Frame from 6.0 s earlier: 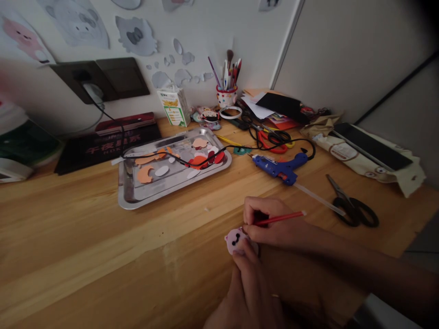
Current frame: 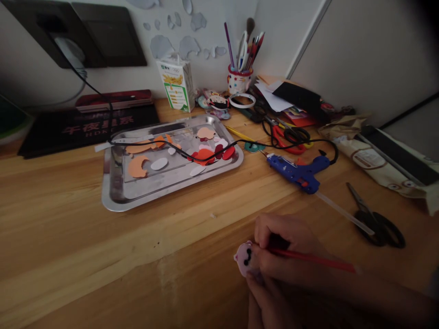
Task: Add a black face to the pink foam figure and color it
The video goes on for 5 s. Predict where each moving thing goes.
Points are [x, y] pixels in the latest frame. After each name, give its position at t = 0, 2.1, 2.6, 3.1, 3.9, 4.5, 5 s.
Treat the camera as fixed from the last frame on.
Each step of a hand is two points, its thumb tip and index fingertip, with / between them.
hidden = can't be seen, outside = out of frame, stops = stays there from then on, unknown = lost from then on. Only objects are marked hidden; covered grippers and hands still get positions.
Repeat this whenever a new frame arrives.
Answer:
red pen: [310, 259] [312, 254] [299, 239] [293, 217] [288, 223] stops
right hand: [256, 254]/[268, 254] [260, 247]/[273, 251] [266, 248]/[265, 245] [263, 235]/[269, 232] [261, 242]/[275, 240] stops

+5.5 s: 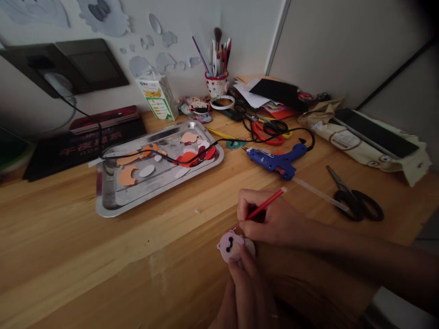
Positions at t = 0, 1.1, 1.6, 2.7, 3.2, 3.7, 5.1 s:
red pen: [262, 207] [256, 225] [255, 224] [253, 226] [255, 226] [254, 227] [271, 214]
left hand: [262, 280]/[262, 246] [268, 305]/[263, 273] [268, 306]/[261, 275] [267, 292]/[263, 265] [269, 306]/[264, 274] [264, 292]/[264, 266] [266, 281]/[270, 262]
right hand: [239, 229]/[251, 223] [227, 247]/[233, 243] [226, 247]/[234, 243] [226, 247]/[232, 244] [226, 246]/[231, 245] [228, 248]/[234, 248] [245, 232]/[252, 232]

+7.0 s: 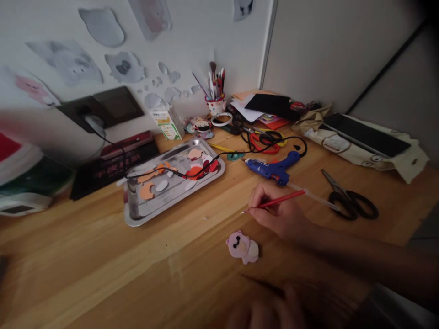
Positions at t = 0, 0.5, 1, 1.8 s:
red pen: [276, 201] [275, 202] [272, 198] [267, 211]
right hand: [250, 210]/[258, 211] [250, 206]/[256, 209] [253, 194]/[250, 199] [248, 206]/[245, 212]

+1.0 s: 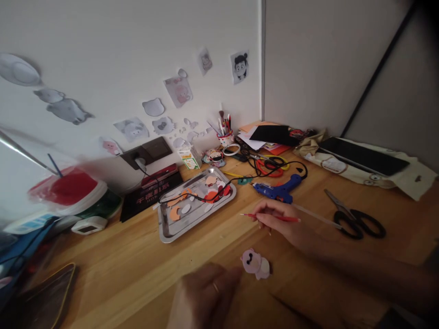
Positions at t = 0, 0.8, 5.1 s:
red pen: [272, 217] [273, 227] [228, 209]
right hand: [257, 214]/[255, 218] [253, 224]/[252, 229] [259, 248]/[258, 257]

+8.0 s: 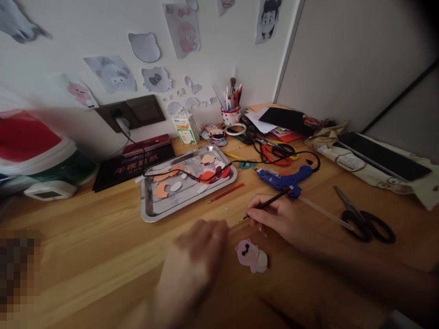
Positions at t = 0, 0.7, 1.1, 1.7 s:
black pen: [268, 203] [265, 227] stops
left hand: [226, 243]/[234, 232] [256, 297]/[259, 271] [255, 297]/[259, 274] [255, 301]/[259, 274]
right hand: [248, 211]/[250, 218] [245, 250]/[245, 247] stops

